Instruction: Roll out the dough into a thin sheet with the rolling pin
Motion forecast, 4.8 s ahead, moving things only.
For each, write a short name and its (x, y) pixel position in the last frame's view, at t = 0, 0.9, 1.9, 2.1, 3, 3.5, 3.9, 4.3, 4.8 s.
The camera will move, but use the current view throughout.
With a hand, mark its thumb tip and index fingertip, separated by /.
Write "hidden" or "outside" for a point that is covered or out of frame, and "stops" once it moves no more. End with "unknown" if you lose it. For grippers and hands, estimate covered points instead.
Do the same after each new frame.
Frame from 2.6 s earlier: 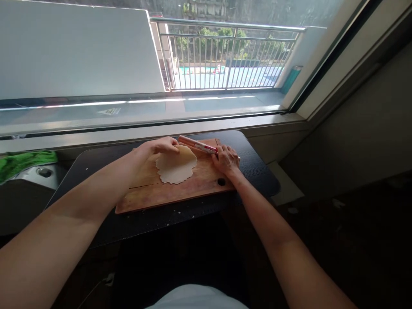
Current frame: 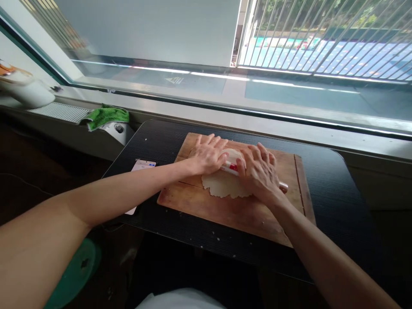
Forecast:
wooden rolling pin with red and white label: (238, 170) (237, 157) (242, 167) (241, 164) (239, 176) (237, 178) (238, 181) (236, 190) (240, 178)
left hand: (228, 149)/(227, 137) (227, 136)/(221, 123) (230, 137)/(224, 129) (231, 137)/(223, 128) (228, 153)/(217, 142) (227, 152)/(219, 146) (227, 150)/(221, 141) (227, 153)/(224, 142) (227, 144)/(224, 135)
right hand: (240, 154)/(240, 147) (247, 139)/(253, 135) (251, 150)/(254, 146) (242, 148)/(250, 145) (241, 162)/(245, 160) (244, 161)/(245, 160) (246, 159)/(248, 152) (242, 163)/(241, 154) (247, 156)/(247, 149)

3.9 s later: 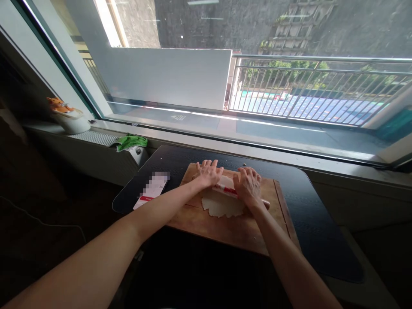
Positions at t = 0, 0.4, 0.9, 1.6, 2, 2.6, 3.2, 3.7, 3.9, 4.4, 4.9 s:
wooden rolling pin with red and white label: (232, 191) (230, 198) (233, 189) (233, 196) (233, 194) (233, 192) (233, 184) (233, 184) (235, 186) (235, 179) (234, 177)
right hand: (236, 173)/(237, 169) (233, 176)/(232, 171) (236, 171)/(237, 167) (242, 182)/(242, 181) (245, 178)/(243, 177) (246, 177)/(245, 175) (246, 169)/(243, 170) (242, 178)/(244, 169) (244, 178)/(243, 173) (243, 172)/(242, 169) (243, 170)/(245, 168)

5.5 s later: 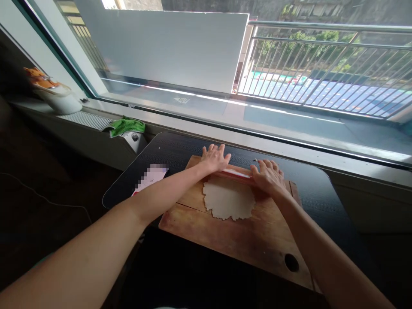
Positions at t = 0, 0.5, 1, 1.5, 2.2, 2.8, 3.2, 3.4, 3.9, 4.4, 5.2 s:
wooden rolling pin with red and white label: (242, 176) (240, 180) (241, 188) (242, 188) (240, 171) (274, 180) (273, 183) (274, 183) (270, 185) (251, 199) (254, 190)
flat sheet of pale dough: (229, 197) (229, 197) (229, 197) (229, 197) (229, 197) (229, 197) (230, 198) (230, 201) (217, 194) stops
left hand: (229, 157)/(223, 150) (230, 157)/(227, 148) (228, 165)/(225, 153) (230, 165)/(226, 153) (227, 144)/(225, 139) (223, 171)/(223, 167) (226, 180)/(228, 172) (227, 179)/(227, 178) (198, 174)/(197, 179) (237, 181)/(235, 166) (240, 158)/(233, 148)
right hand: (253, 168)/(256, 166) (253, 171)/(253, 170) (252, 178)/(253, 171) (253, 176)/(253, 169) (257, 160)/(258, 157) (288, 180)/(285, 185) (294, 185)/(288, 188) (294, 186)/(289, 189) (290, 189)/(285, 193) (254, 187)/(253, 182) (256, 172)/(258, 166)

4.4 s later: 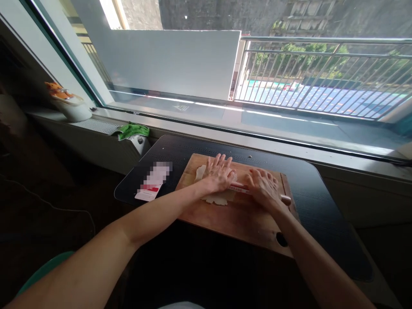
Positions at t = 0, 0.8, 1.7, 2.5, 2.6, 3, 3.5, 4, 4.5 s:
left hand: (234, 173)/(232, 161) (236, 154)/(230, 146) (236, 156)/(232, 147) (234, 164)/(232, 153) (234, 157)/(232, 147) (235, 158)/(230, 147) (234, 155)/(232, 144) stops
right hand: (250, 178)/(249, 175) (251, 166)/(254, 161) (250, 168)/(252, 162) (246, 173)/(246, 167) (247, 169)/(249, 163) (245, 167)/(249, 160) (245, 165)/(249, 160) stops

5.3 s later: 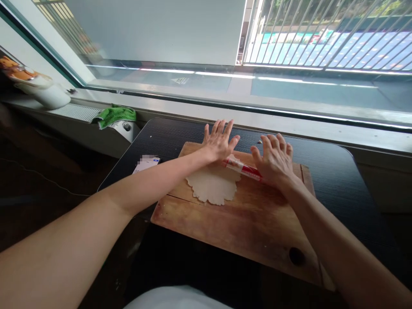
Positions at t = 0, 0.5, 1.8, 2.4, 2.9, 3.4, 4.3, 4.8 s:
wooden rolling pin with red and white label: (255, 174) (252, 173) (281, 176) (249, 200) (254, 192) stops
flat sheet of pale dough: (213, 181) (213, 181) hidden (204, 182) stops
right hand: (252, 151)/(258, 140) (255, 145)/(262, 133) (296, 174)/(292, 175) (258, 189)/(257, 196) (267, 171)/(269, 165) (267, 170)/(273, 161) (266, 176)/(273, 163) (265, 175)/(271, 163)

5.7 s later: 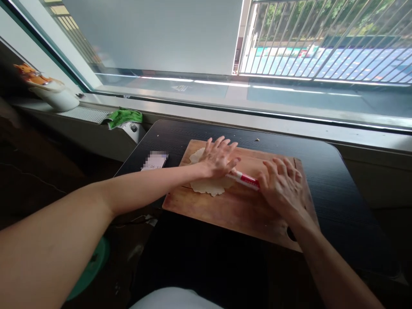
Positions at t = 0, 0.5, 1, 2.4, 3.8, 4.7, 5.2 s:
wooden rolling pin with red and white label: (252, 183) (250, 184) (250, 185) (257, 169) (255, 166) (252, 162) (252, 162)
left hand: (238, 157)/(236, 144) (235, 158)/(234, 145) (236, 157)/(236, 143) (241, 142)/(240, 130) (242, 135)/(237, 122) (240, 138)/(234, 127) (240, 138)/(235, 127)
right hand: (262, 170)/(263, 161) (261, 174)/(259, 164) (261, 171)/(261, 163) (266, 154)/(269, 151) (268, 147)/(272, 145) (265, 149)/(270, 141) (265, 149)/(269, 144)

